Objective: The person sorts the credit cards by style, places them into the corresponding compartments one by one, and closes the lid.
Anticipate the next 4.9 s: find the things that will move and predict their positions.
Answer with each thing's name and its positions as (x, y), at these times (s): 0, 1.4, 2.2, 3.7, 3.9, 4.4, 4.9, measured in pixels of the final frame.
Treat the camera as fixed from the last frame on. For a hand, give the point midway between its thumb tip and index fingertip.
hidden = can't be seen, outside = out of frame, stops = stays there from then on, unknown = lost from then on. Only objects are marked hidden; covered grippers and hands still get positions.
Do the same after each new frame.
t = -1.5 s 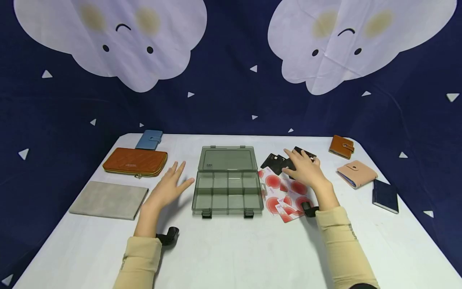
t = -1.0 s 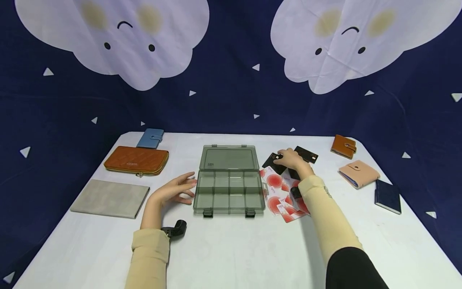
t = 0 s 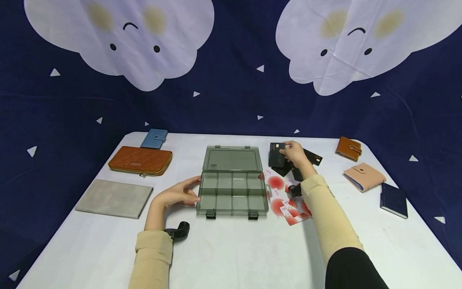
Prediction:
black credit card: (277, 154) (216, 181) (217, 186) stops
black credit card: (284, 169) (284, 169) (284, 169) (277, 151) (268, 150) (249, 176) (248, 184)
right hand: (279, 147) (227, 175) (248, 162) (282, 150) (272, 147) (248, 166) (245, 176)

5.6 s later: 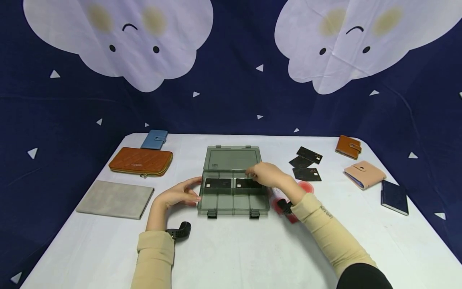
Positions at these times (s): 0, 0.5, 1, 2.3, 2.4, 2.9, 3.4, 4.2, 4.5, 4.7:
black credit card: (310, 154) (310, 154) (307, 154) (280, 143) (279, 145) (259, 157) (233, 170) (218, 182) stops
right hand: (251, 176) (292, 154) (314, 157) (283, 145) (281, 144) (262, 148) (238, 163) (227, 176) (226, 180) (226, 180)

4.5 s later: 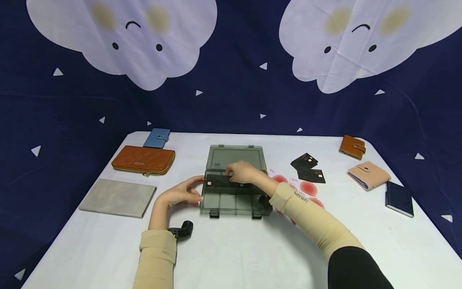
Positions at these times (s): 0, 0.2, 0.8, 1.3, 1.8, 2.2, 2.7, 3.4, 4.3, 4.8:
black credit card: (311, 176) (311, 176) (311, 176) (310, 175) (311, 173) (309, 163) (286, 160) (253, 179) (251, 185) (251, 186)
right hand: (228, 179) (229, 179) (278, 161) (307, 173) (309, 172) (307, 158) (286, 152) (261, 173) (260, 176) (295, 160)

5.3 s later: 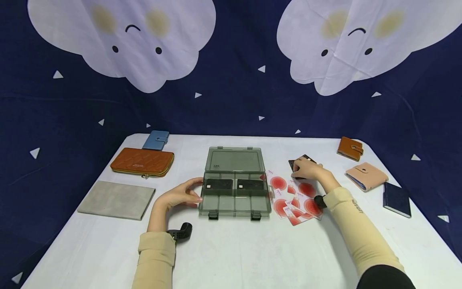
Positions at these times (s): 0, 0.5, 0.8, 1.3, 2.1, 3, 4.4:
black credit card: (299, 162) (299, 164) (298, 164) (294, 163) (244, 158) (218, 179) (220, 186)
right hand: (295, 173) (303, 169) (303, 169) (299, 163) (254, 154) (230, 172) (287, 160)

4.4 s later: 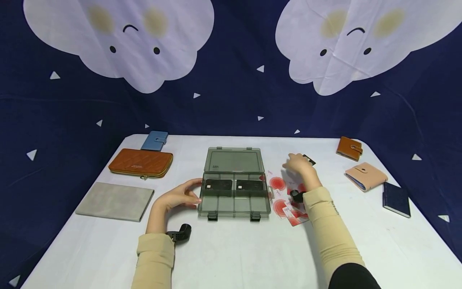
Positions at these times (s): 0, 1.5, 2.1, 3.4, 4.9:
black credit card: (308, 161) (304, 163) (262, 160) (251, 187) (251, 187)
red and white card: (274, 181) (274, 181) (274, 181) (274, 181) (269, 161)
right hand: (286, 161) (311, 161) (272, 157) (271, 174) (275, 161)

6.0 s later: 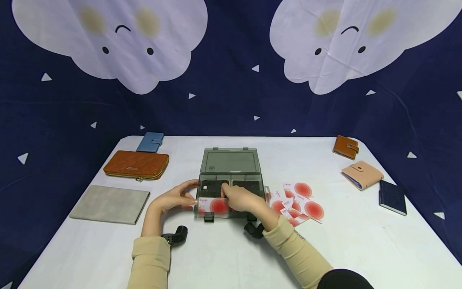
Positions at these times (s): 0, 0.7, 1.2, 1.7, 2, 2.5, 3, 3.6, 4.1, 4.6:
red and white card: (298, 189) (298, 189) (298, 189) (298, 189) (298, 180) (279, 172) (248, 195) (247, 205) stops
right hand: (226, 199) (225, 199) (286, 181) (309, 192) (306, 180) (288, 169) (257, 188) (255, 200) (255, 199) (282, 187)

